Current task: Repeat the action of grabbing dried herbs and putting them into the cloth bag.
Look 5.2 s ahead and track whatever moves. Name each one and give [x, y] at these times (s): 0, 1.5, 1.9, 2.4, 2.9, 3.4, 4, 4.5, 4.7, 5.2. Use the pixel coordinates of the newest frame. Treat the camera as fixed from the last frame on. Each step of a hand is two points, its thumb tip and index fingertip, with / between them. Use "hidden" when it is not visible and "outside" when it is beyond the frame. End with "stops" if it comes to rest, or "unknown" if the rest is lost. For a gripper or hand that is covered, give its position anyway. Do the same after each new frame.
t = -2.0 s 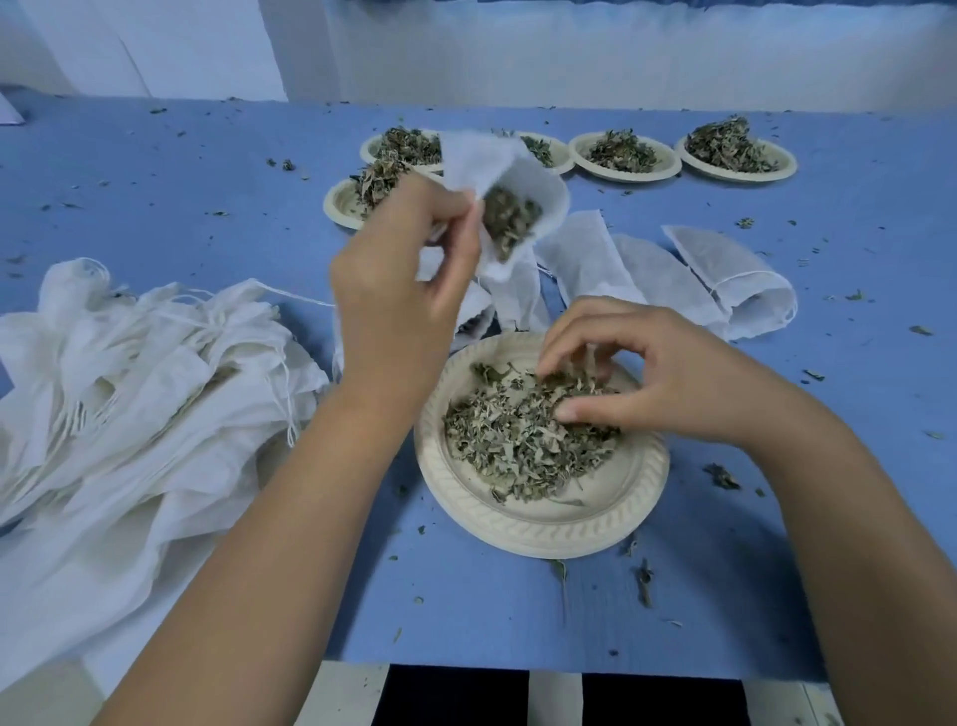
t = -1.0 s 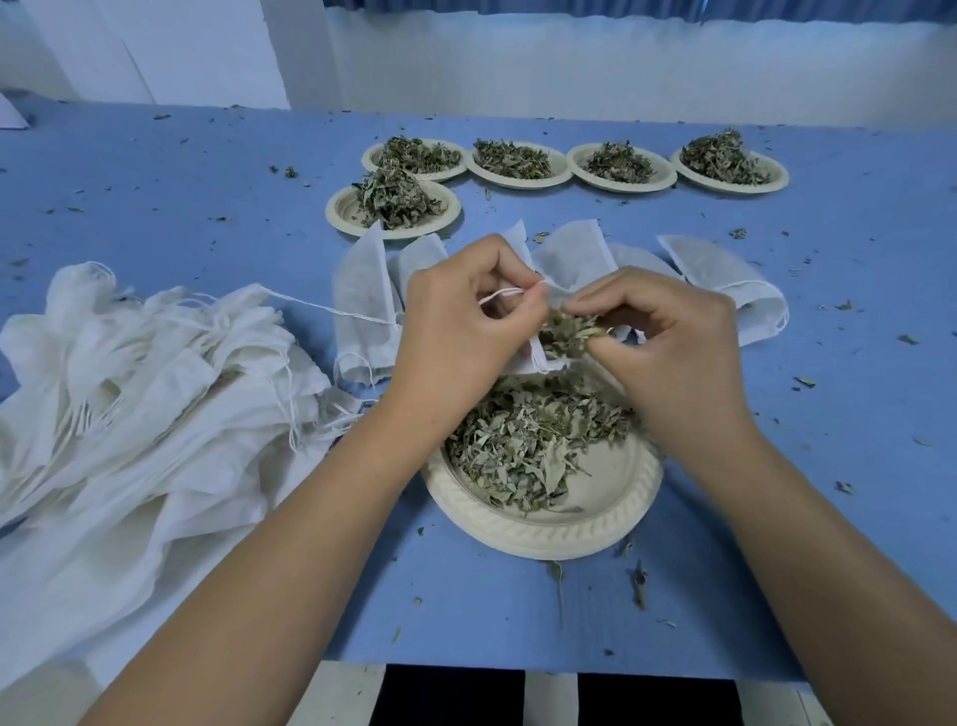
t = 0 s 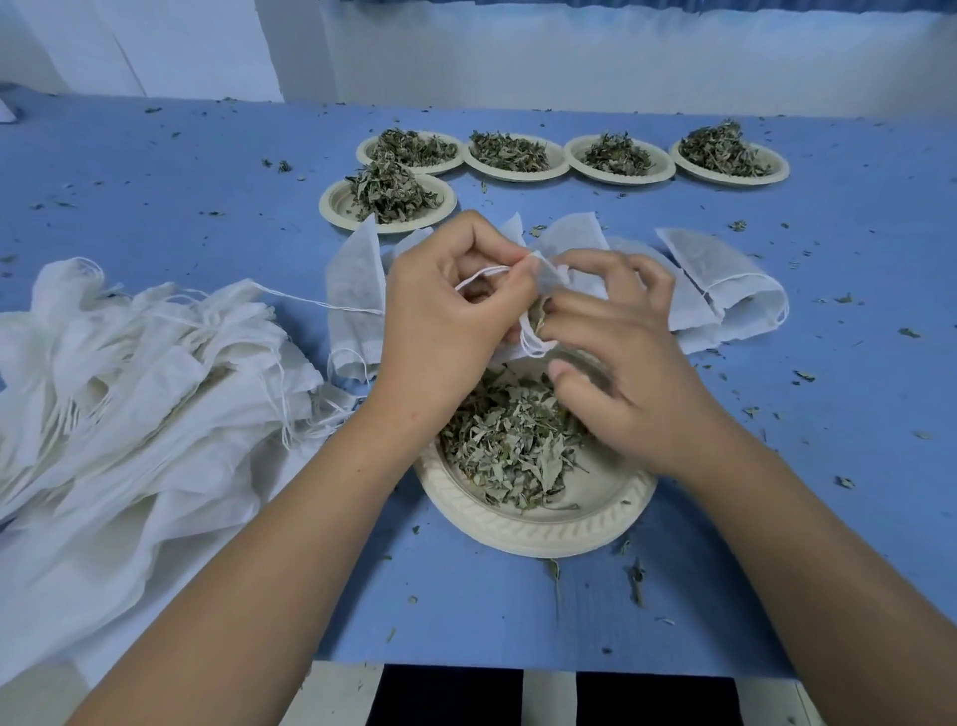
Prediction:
white drawstring cloth bag: [531, 302] [544, 304] [517, 281] [508, 277] [528, 291] [540, 298] [535, 296] [529, 292] [532, 300] [535, 308]
dried herbs: [538, 314] [528, 432] [528, 432] [532, 401] [582, 317] [560, 317] [537, 325] [541, 327] [523, 433] [523, 433]
left hand: [527, 260]/[520, 273] [528, 261]/[521, 279] [479, 240]/[476, 254] [465, 227]/[461, 247] [505, 256]/[496, 273] [532, 259]/[521, 281] [521, 265]/[519, 282] [512, 260]/[509, 277] [523, 267]/[517, 282] [528, 265]/[521, 281]
right hand: [554, 354]/[547, 369] [553, 299]/[566, 299] [567, 299]/[555, 322] [535, 418]/[511, 394] [583, 319]/[584, 252] [545, 333]/[561, 273] [547, 337]/[551, 313] [539, 350]/[542, 299] [530, 347]/[536, 325] [550, 312]/[538, 317]

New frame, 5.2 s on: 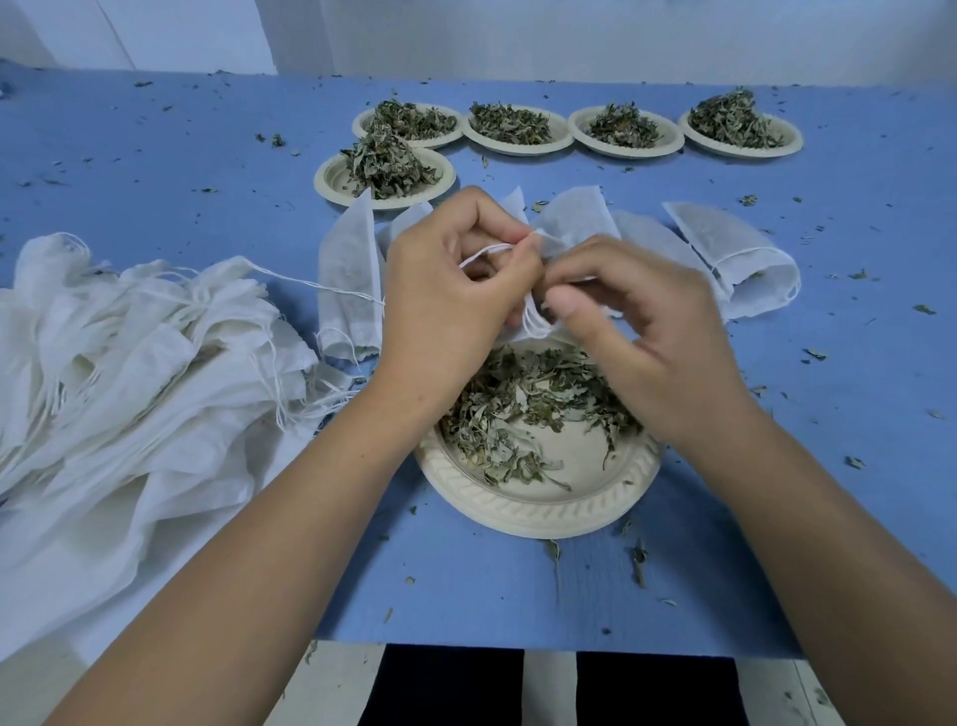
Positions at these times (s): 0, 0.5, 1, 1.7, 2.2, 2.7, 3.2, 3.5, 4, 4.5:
dried herbs: [523, 412] [523, 412] [523, 412] [539, 393] [585, 272] [562, 281] [504, 421] stops
left hand: [528, 236]/[520, 253] [535, 247]/[530, 257] [504, 229]/[502, 242] [504, 226]/[501, 243] [518, 230]/[509, 247] [521, 231]/[514, 247] [514, 231]/[510, 244] [544, 244]/[530, 261] [532, 232]/[521, 249] [519, 227]/[512, 240]
right hand: [551, 284]/[538, 290] [567, 280]/[540, 338] [555, 355]/[557, 365] [539, 424]/[520, 400] [578, 283]/[582, 219] [576, 296]/[562, 257] [605, 265]/[559, 268] [540, 333]/[522, 345] [546, 314]/[536, 326] [559, 292]/[546, 309]

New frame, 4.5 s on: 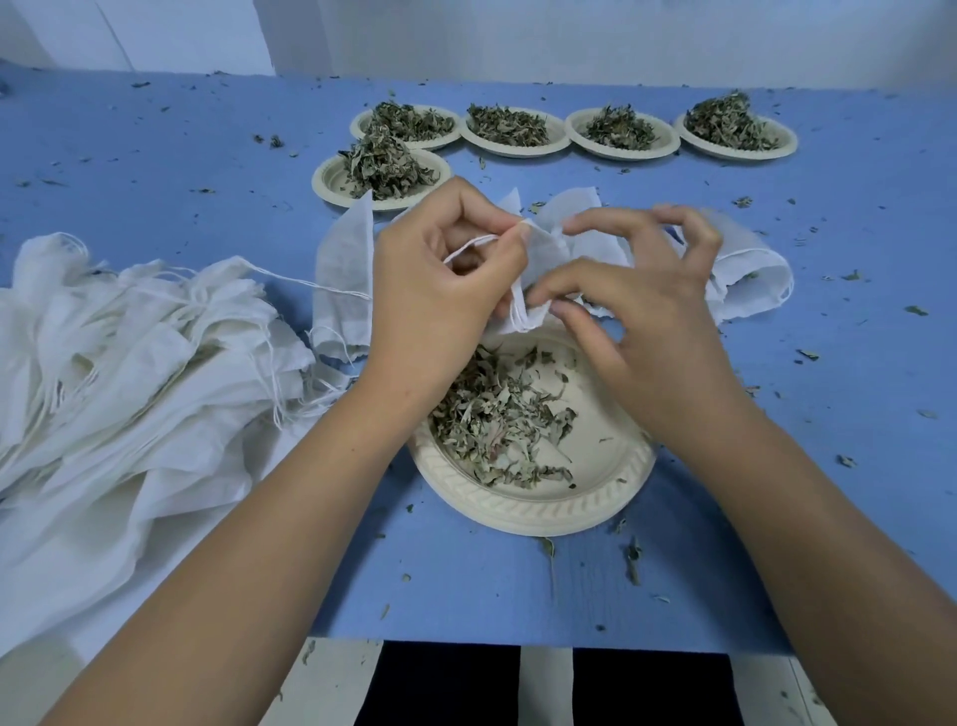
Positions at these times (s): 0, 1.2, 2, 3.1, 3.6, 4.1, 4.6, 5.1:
white drawstring cloth bag: [532, 269] [513, 250] [533, 282] [536, 273] [537, 273] [519, 252] stops
dried herbs: [499, 419] [532, 367] [569, 307] [518, 401] [518, 401] [518, 401] [494, 411] [520, 388]
left hand: [515, 228]/[507, 241] [474, 203]/[468, 218] [531, 238]/[522, 254] [516, 231]/[510, 246] [518, 229]/[511, 241] [482, 206]/[478, 223] stops
right hand: [554, 293]/[541, 309] [519, 380]/[520, 367] [553, 306]/[536, 288] [570, 269]/[573, 264] [562, 263]/[561, 283] [646, 238]/[590, 307] [478, 457]/[453, 379] [486, 408]/[471, 388]

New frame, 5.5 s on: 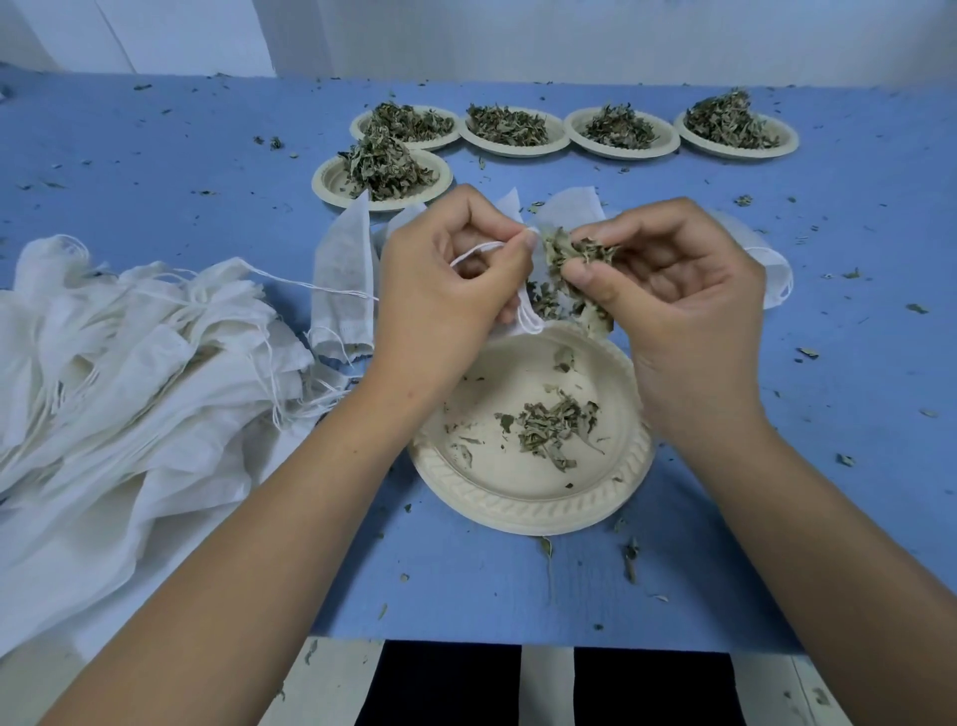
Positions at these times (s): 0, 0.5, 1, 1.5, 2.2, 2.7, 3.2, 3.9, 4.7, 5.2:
white drawstring cloth bag: [532, 280] [519, 263] [535, 289] [532, 296] [525, 261] [522, 258] [527, 259] [521, 255] [527, 272] [527, 279]
dried herbs: [577, 269] [552, 293] [550, 420] [550, 420] [550, 420] [516, 396] [490, 433] [474, 440] [567, 283] [550, 290]
left hand: [520, 231]/[512, 250] [505, 222]/[496, 239] [537, 242]/[527, 259] [544, 265]/[536, 280] [506, 217]/[502, 234] [495, 211]/[492, 228] [505, 212]/[497, 230] [496, 213]/[491, 230] [518, 231]/[512, 242] [526, 236]/[517, 252]
right hand: [561, 270]/[597, 240] [538, 312]/[514, 285] [536, 306]/[530, 299] [556, 297]/[540, 308] [578, 268]/[557, 300] [525, 365]/[530, 354] [511, 394]/[475, 385] [505, 457]/[471, 396] [550, 295]/[564, 259] [542, 314]/[539, 274]

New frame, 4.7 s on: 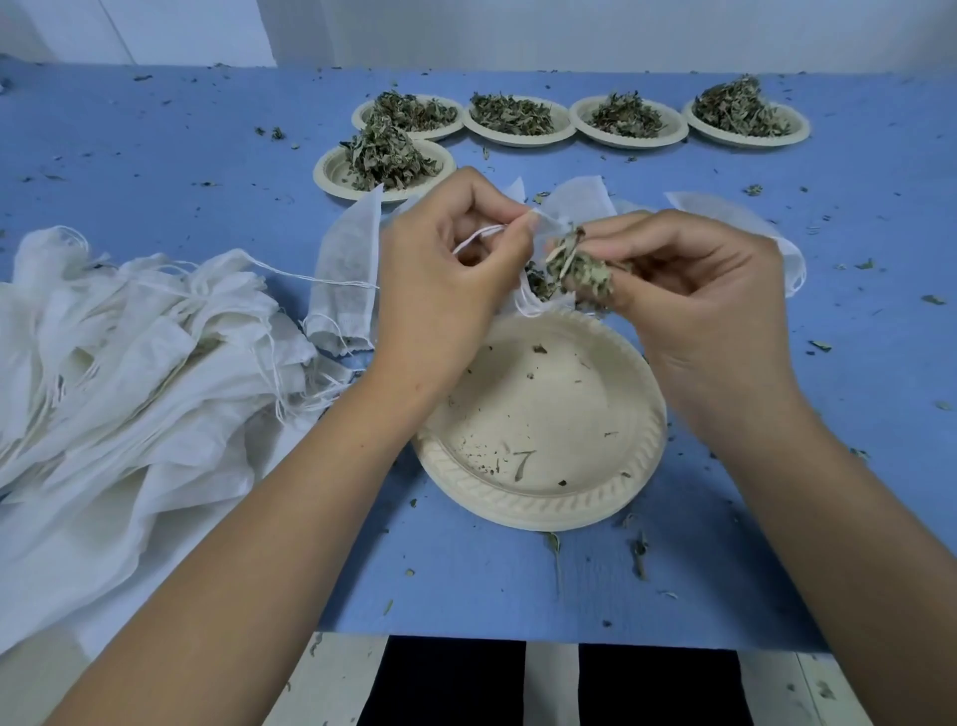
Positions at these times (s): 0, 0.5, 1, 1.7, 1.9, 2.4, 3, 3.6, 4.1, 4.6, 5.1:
white drawstring cloth bag: [535, 262] [535, 270] [542, 271] [532, 257] [527, 268] [507, 252] [540, 282] [597, 71] [552, 77] [539, 99] [527, 136]
dried herbs: [577, 272] [559, 281] [545, 282] hidden hidden hidden hidden hidden hidden hidden hidden
paper plate of dried herbs: [383, 165] [383, 165] [383, 165] [383, 165] [383, 165] [383, 165] [383, 165] [383, 165] [385, 147] [355, 119] [434, 190]
left hand: [525, 220]/[520, 231] [534, 226]/[525, 241] [535, 224]/[529, 240] [514, 212]/[508, 225] [527, 222]/[523, 235] [484, 200]/[478, 219] [548, 244]/[544, 259] [377, 90]/[392, 109] [345, 180]/[339, 177] [311, 142]/[292, 133] [344, 218]/[353, 219]
right hand: [560, 285]/[575, 248] [550, 306]/[548, 265] [567, 272]/[562, 280] [558, 283]/[560, 295] [548, 306]/[545, 307] [531, 366]/[528, 344] [522, 321]/[527, 337] [597, 207]/[611, 236] [597, 174]/[595, 240] [589, 182]/[585, 241] [609, 207]/[560, 224]

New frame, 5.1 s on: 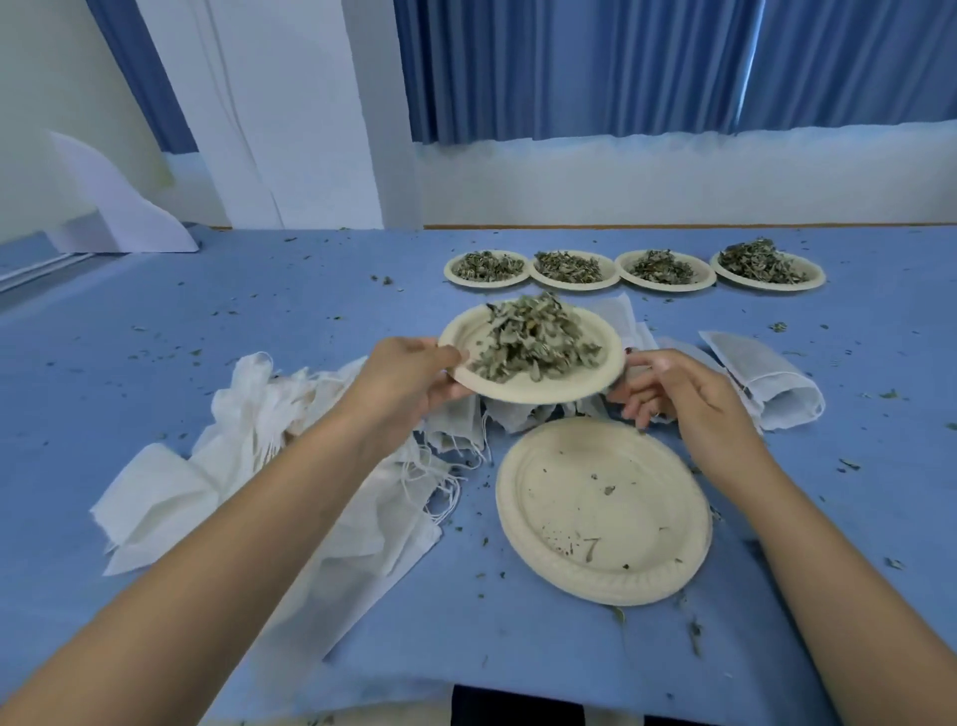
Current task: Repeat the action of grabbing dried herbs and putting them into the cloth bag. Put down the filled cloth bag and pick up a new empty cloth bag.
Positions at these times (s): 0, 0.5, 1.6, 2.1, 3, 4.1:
paper plate of dried herbs: [532, 350] [593, 484] [604, 505] stops
white drawstring cloth bag: hidden hidden [380, 450] [392, 422] [552, 367] [604, 390]
left hand: [461, 361]/[468, 361] [514, 466]/[522, 457] [357, 390]/[373, 393] [424, 353]/[426, 362] [557, 410]/[537, 368] [628, 377]/[620, 343]
right hand: [655, 358]/[618, 367] [634, 425]/[605, 406] [627, 434]/[607, 425] [632, 429]/[605, 417] [589, 346]/[585, 353] [602, 384]/[610, 384]

